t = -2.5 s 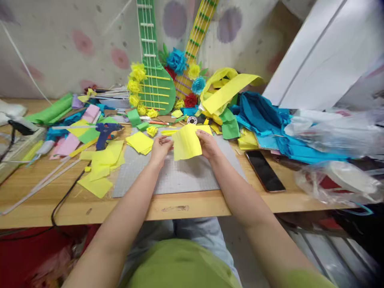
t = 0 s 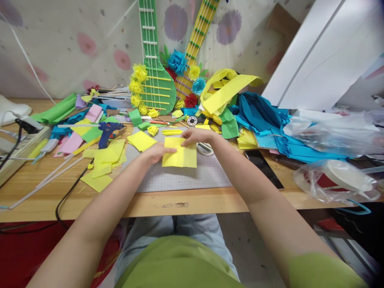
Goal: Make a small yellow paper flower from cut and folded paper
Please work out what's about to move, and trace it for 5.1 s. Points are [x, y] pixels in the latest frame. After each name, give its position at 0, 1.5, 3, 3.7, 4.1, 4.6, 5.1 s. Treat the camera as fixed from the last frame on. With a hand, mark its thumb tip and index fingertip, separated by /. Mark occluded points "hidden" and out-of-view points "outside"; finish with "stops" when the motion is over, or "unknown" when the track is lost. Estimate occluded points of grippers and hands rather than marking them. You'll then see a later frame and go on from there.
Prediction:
large folded yellow paper sheet: [180, 153] [153, 133] [154, 137] [158, 138] [159, 138] [159, 139] [160, 143]
white-handled scissors: [204, 147] [194, 146] [182, 143] stops
left hand: [179, 151]/[180, 147] [152, 136]/[146, 132] [153, 138]/[149, 133] [157, 138]/[153, 134] [158, 139]/[155, 134] [158, 139]/[154, 134] [160, 140]/[157, 135]
right hand: [183, 147]/[183, 145] [193, 157]/[197, 149] [179, 147]/[188, 152] [177, 145]/[184, 153] [175, 144]/[184, 152] [175, 145]/[185, 151] [175, 138]/[182, 151]

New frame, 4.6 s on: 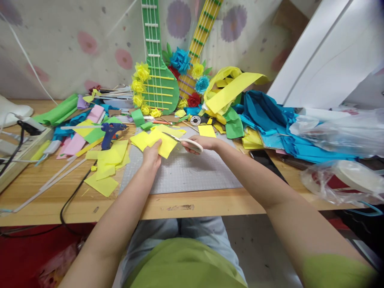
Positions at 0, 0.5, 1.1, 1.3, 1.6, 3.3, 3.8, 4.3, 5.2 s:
large folded yellow paper sheet: [162, 140] [163, 143] [163, 143] [163, 144] [164, 143] hidden hidden hidden [146, 140]
white-handled scissors: [185, 142] [185, 142] [182, 143] [182, 143] [183, 143] [206, 139] [207, 139] [207, 139] [210, 138]
right hand: [179, 146]/[190, 152] [180, 139]/[186, 152] [177, 143]/[185, 153] [177, 145]/[186, 152] [177, 143]/[185, 153] [207, 144]/[212, 144] [208, 144]/[213, 144] [207, 143]/[213, 145] [210, 142]/[215, 143]

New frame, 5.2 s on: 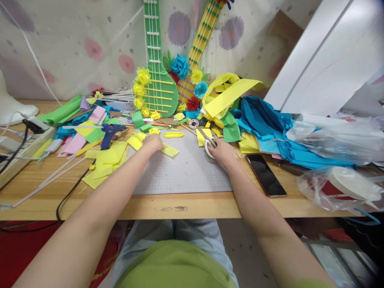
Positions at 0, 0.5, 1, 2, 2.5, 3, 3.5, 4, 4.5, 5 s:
white-handled scissors: [208, 141] [214, 137] [218, 137] [218, 133] [198, 143] [198, 142] [194, 142] [199, 148] stops
yellow paper offcut strip: [169, 150] [112, 153] stops
small folded yellow paper square: [203, 136] [203, 136] [203, 136] [201, 129] [165, 134] [168, 142] [157, 139] [162, 140] stops
right hand: [207, 145]/[212, 147] [212, 141]/[217, 144] [217, 141]/[221, 142] [216, 138]/[222, 137] [193, 145]/[198, 145] [192, 144]/[198, 146] [200, 133]/[188, 150] [211, 135]/[197, 160] [208, 137]/[196, 163] [207, 137]/[195, 162]

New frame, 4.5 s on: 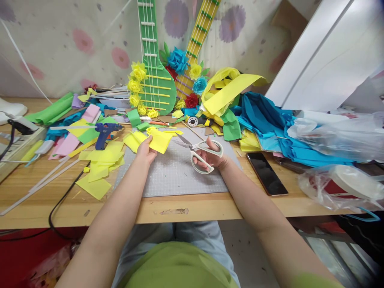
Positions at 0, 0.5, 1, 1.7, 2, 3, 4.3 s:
small folded yellow paper square: [160, 140] [161, 141] [167, 141] [167, 136] [167, 137] [169, 139] [175, 142]
left hand: [152, 136]/[154, 133] [153, 136]/[155, 132] [159, 135]/[159, 132] [171, 140]/[169, 133] [171, 140]/[169, 133] [175, 143]/[173, 135] [181, 146]/[181, 142]
right hand: [208, 135]/[196, 163] [207, 136]/[195, 162] [205, 136]/[191, 162] [208, 135]/[190, 157] [207, 134]/[192, 156] stops

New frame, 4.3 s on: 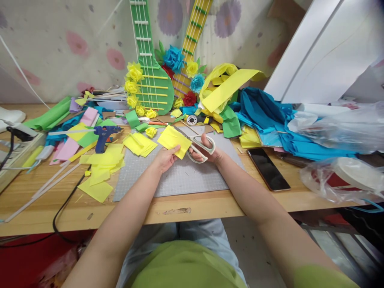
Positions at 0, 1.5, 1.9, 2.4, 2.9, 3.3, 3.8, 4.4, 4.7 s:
white-handled scissors: [194, 144] [203, 133] [202, 133] [207, 134] [204, 139] [201, 143] [200, 147] stops
small folded yellow paper square: [175, 142] [184, 151] [183, 149] [180, 134] [162, 134] [161, 138] stops
left hand: [180, 146]/[181, 141] [183, 158]/[185, 154] [179, 143]/[182, 139] [179, 133]/[183, 132] [165, 135]/[164, 130] [161, 138]/[162, 133] [160, 139]/[157, 135] stops
right hand: [203, 131]/[191, 153] [195, 138]/[196, 138] [193, 142]/[197, 136] [194, 133]/[202, 133] unknown

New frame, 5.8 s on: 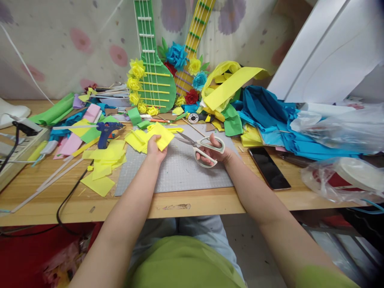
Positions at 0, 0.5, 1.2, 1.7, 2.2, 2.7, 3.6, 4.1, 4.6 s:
white-handled scissors: [200, 146] [198, 146] [198, 143] [199, 141] [199, 141] [195, 140] [195, 140] [196, 138] [207, 128]
small folded yellow paper square: [160, 136] [166, 133] [170, 132] [170, 132] [170, 133] [171, 133] [175, 135] [178, 137] [179, 138]
left hand: [161, 136]/[159, 132] [167, 135]/[167, 129] [174, 135]/[172, 131] [173, 135]/[171, 132] [174, 136]/[172, 133] [176, 136]/[174, 134] [180, 139]/[178, 136] [184, 142]/[181, 139] [183, 142]/[181, 139]
right hand: [212, 133]/[197, 160] [211, 131]/[193, 159] [216, 134]/[196, 157] [211, 133]/[196, 152] [211, 132]/[197, 152] [206, 132]/[193, 149] [204, 133]/[193, 148] [204, 132]/[193, 148] [208, 126]/[203, 134]

